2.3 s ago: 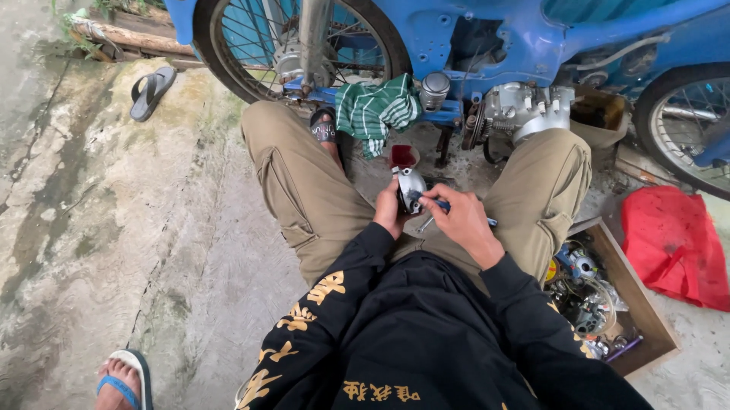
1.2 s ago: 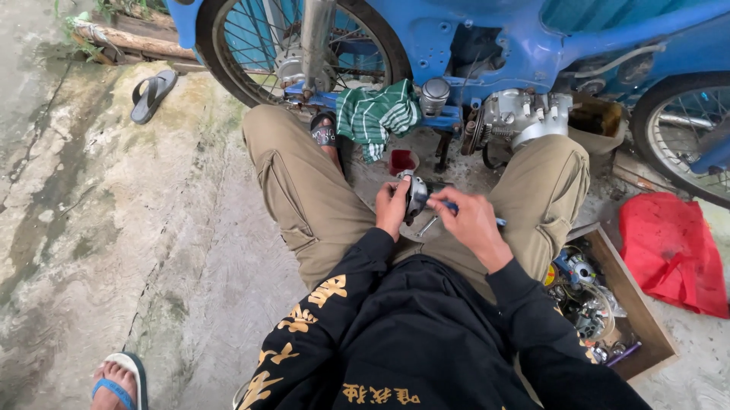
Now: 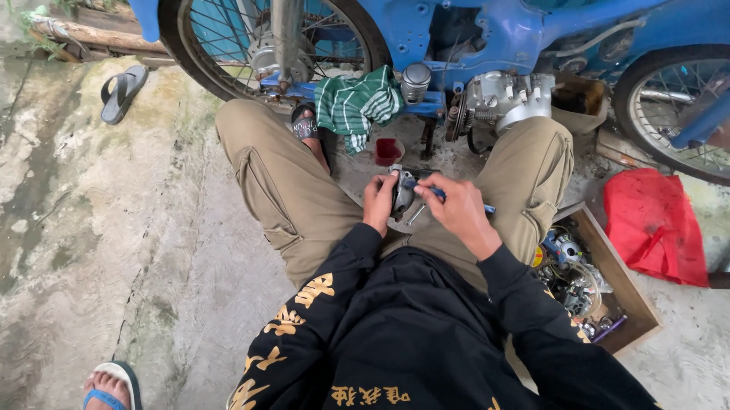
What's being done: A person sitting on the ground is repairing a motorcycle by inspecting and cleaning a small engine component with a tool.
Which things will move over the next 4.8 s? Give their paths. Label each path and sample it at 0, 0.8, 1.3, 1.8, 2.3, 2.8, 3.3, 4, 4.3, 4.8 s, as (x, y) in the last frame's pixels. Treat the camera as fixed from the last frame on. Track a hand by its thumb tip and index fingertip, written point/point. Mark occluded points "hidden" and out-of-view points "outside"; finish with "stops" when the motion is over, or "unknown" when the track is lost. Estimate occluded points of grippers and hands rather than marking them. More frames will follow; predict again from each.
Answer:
small silver metal engine cover: (403, 191) (400, 189) (400, 195) (397, 196) (390, 188) (383, 183) stops
small blue-handled brush: (445, 196) (439, 205) (444, 202) (444, 194) (436, 209) (426, 208) (435, 196) (424, 209) (422, 207) (419, 205)
left hand: (394, 171)/(393, 185) (388, 171)/(388, 183) (393, 169)/(398, 185) (389, 168)/(399, 179) (378, 168)/(391, 176) (357, 159)/(392, 172) (369, 161)/(398, 173) (367, 163)/(395, 173) stops
right hand: (420, 191)/(422, 188) (413, 203)/(415, 198) (420, 198)/(421, 193) (421, 187)/(422, 184) (412, 204)/(413, 200) (402, 205)/(405, 202) (411, 190)/(412, 187) (399, 205)/(403, 201) (398, 202)/(401, 199) (392, 200)/(394, 197)

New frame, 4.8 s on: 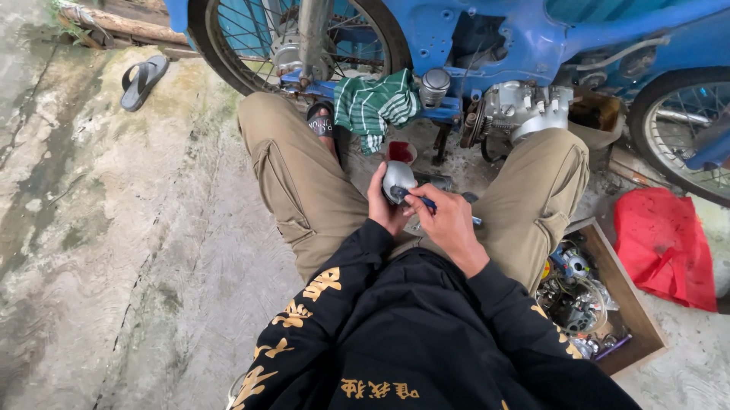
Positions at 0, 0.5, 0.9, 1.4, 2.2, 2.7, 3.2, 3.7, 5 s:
small silver metal engine cover: (398, 181) (391, 178) (405, 189) (410, 191) (418, 195) (419, 197) (410, 195) (415, 200) (420, 195)
small blue-handled brush: (432, 205) (442, 207) (454, 192) (457, 201) (461, 208) (452, 229) (447, 224) (457, 221) (452, 218)
left hand: (380, 159)/(405, 170) (372, 155)/(400, 167) (391, 162)/(418, 178) (399, 164)/(425, 181) (410, 169)/(429, 191) (409, 172)/(425, 187) (398, 170)/(420, 185) (406, 177)/(419, 191) (412, 163)/(414, 177)
right hand: (405, 198)/(408, 196) (420, 200)/(421, 197) (429, 181)/(429, 180) (431, 193)/(434, 193) (434, 199)/(438, 197) (422, 221)/(425, 221) (420, 217)/(424, 215) (431, 211)/(433, 209) (425, 208)/(428, 207)

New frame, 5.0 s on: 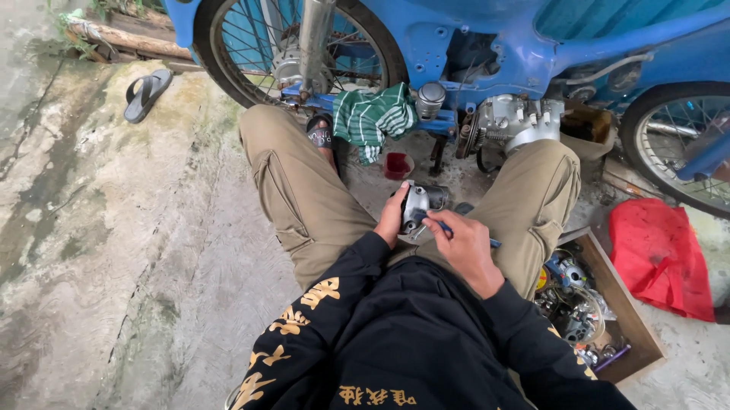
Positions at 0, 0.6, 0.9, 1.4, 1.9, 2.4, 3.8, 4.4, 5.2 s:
small silver metal engine cover: (421, 207) (410, 210) (407, 208) (408, 208) (408, 206) (407, 211) stops
small blue-handled brush: (452, 229) (451, 219) (442, 233) (447, 212) (444, 227) (447, 223) (441, 222) (443, 221) (447, 214)
left hand: (413, 176)/(415, 190) (409, 179)/(412, 191) (400, 177)/(405, 189) (400, 180)/(405, 192) (402, 180)/(405, 194) (400, 182)/(403, 193) (393, 177)/(400, 184) stops
right hand: (426, 220)/(428, 218) (428, 212)/(430, 208) (416, 227)/(417, 223) (423, 208)/(426, 204) (418, 225)/(420, 218) (423, 217)/(425, 215) (417, 220)/(418, 214) (420, 218)/(423, 214) (426, 208)/(426, 204)

